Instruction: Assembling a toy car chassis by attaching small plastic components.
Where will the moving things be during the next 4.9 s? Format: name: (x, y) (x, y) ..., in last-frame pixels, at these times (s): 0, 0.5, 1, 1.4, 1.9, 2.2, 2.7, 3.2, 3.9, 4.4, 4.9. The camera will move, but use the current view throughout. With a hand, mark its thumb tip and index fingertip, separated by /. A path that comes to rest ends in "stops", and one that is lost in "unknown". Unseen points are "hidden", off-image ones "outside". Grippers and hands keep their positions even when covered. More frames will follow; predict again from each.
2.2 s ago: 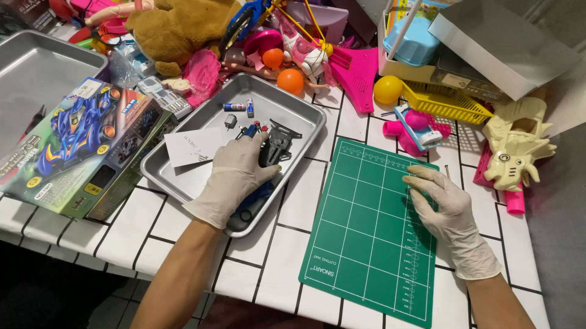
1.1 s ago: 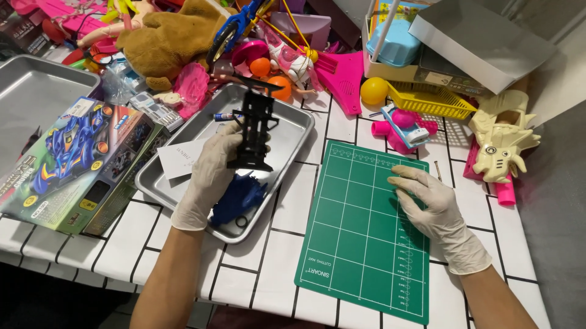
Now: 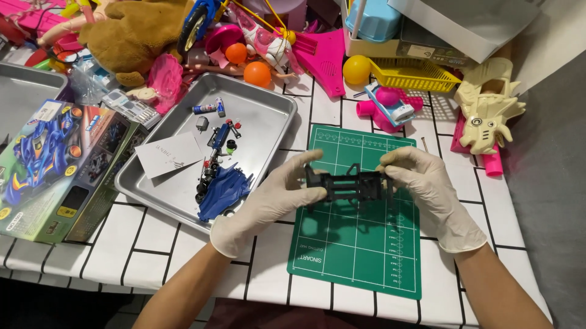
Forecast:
black toy car chassis: (349, 186) (334, 188) (340, 195) (344, 189) (347, 186) (351, 184) (351, 183) (351, 182) (365, 160) (364, 171) (363, 174)
pink toy with blue and white top: (390, 108) (390, 108) (390, 108) (390, 108) (390, 108) (390, 108) (390, 108) (390, 108) (399, 95) (405, 93) (402, 91)
left hand: (328, 195)/(320, 151) (309, 167)/(307, 140) (330, 163)/(331, 145) (324, 179)/(332, 154) (332, 198)/(326, 165) (333, 200)/(327, 166) (323, 222)/(333, 166) (324, 222)/(333, 168) (353, 216)/(351, 169) (367, 206)/(370, 190) (357, 212)/(360, 191)
right hand: (384, 169)/(383, 157) (368, 210)/(358, 167) (355, 206)/(351, 190) (358, 198)/(355, 192) (362, 195)/(358, 187) (366, 193)/(364, 186) (367, 192)/(363, 185) (372, 175)/(366, 164) (386, 139)/(394, 107) (375, 146)/(385, 108) (369, 152)/(366, 143)

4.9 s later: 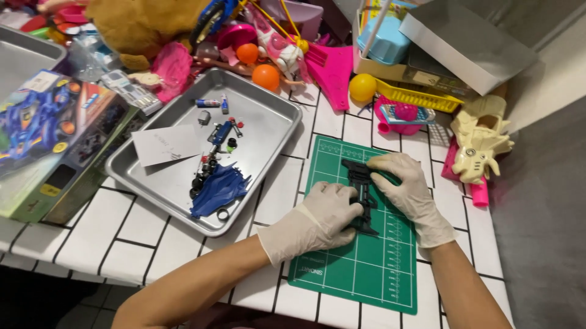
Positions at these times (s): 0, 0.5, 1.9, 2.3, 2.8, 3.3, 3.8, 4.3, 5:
black toy car chassis: (361, 196) (357, 208) stops
white-backed sticker sheet: (167, 144) (167, 144) (167, 173) (164, 178) (159, 189) stops
blue-handled screwdriver: (222, 134) (222, 134) (222, 134) (227, 139) (218, 122) (191, 131) (193, 132) (183, 119) (186, 126)
left hand: (352, 233)/(356, 212) (238, 122)/(253, 110) (169, 158)/(171, 135) (231, 154)/(227, 136) (213, 137)/(218, 116) (185, 143)/(191, 123) (184, 140)/(189, 125) (186, 135)/(187, 124) (203, 148)/(193, 113)
right hand: (369, 175)/(367, 166) (381, 178)/(376, 169) (378, 181)/(370, 175) stops

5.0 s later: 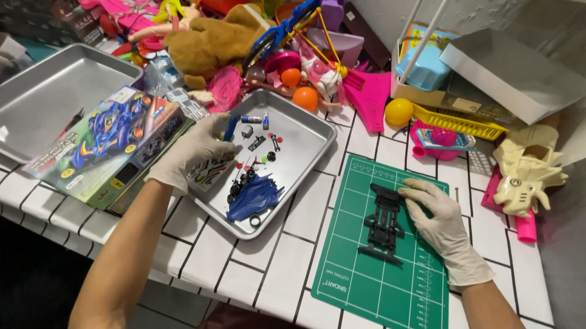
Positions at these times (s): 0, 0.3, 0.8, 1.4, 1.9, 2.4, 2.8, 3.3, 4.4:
blue-handled screwdriver: (230, 130) (230, 127) (230, 119) (224, 116) (234, 123) (242, 143) (242, 149) (243, 147) hidden
left hand: (242, 150)/(236, 119) (243, 144)/(238, 124) (243, 130)/(238, 119) (239, 126)/(233, 121) (240, 154)/(228, 120) (238, 169)/(235, 138) (228, 169)/(228, 145) (232, 165)/(239, 146) (242, 141)/(242, 126)

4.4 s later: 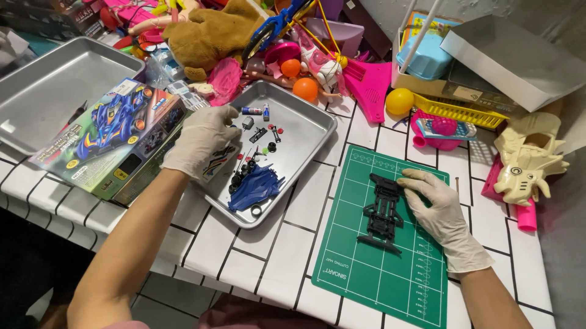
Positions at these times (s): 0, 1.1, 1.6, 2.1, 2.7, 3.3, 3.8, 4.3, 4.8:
left hand: (240, 132)/(241, 117) (258, 118)/(260, 116) (259, 121)/(261, 119) (255, 118)/(258, 118) (250, 117)/(251, 116) (254, 128)/(257, 126) (251, 127)/(250, 127) (248, 130)/(247, 126) (260, 174)/(268, 162)

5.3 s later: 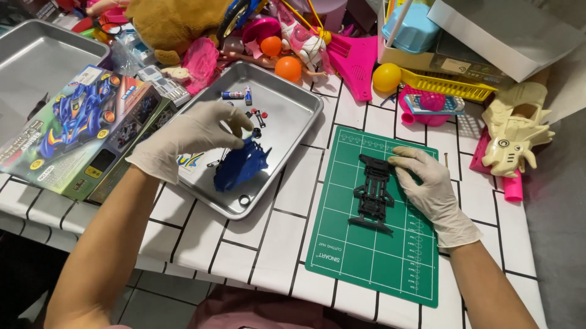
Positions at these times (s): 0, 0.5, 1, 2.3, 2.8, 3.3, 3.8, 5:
blue toy car body shell: (241, 164) (203, 133) (204, 145) hidden (196, 129) stops
small black wheel: hidden hidden hidden hidden hidden (260, 164) (276, 158) (276, 158)
left hand: (242, 145)/(252, 131) (207, 110)/(213, 99) (216, 124)/(221, 114) (246, 153)/(249, 146) (251, 149)/(262, 146) (249, 153)/(259, 150) (245, 151)/(258, 142) (219, 141)/(230, 133)

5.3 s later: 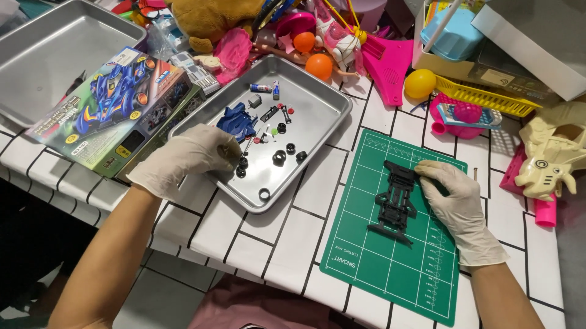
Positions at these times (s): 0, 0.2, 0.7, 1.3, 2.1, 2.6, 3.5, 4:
small black wheel: (243, 163) (242, 163) (255, 173) stops
small black wheel: (241, 172) (241, 172) (244, 155) (242, 163) (240, 173) stops
left hand: (230, 171)/(239, 161) (232, 172)/(245, 161) (246, 159)/(251, 152) (230, 145)/(246, 142) (232, 173)/(241, 161) (232, 161)/(237, 158) (232, 150)/(232, 149) (233, 152)/(234, 148)

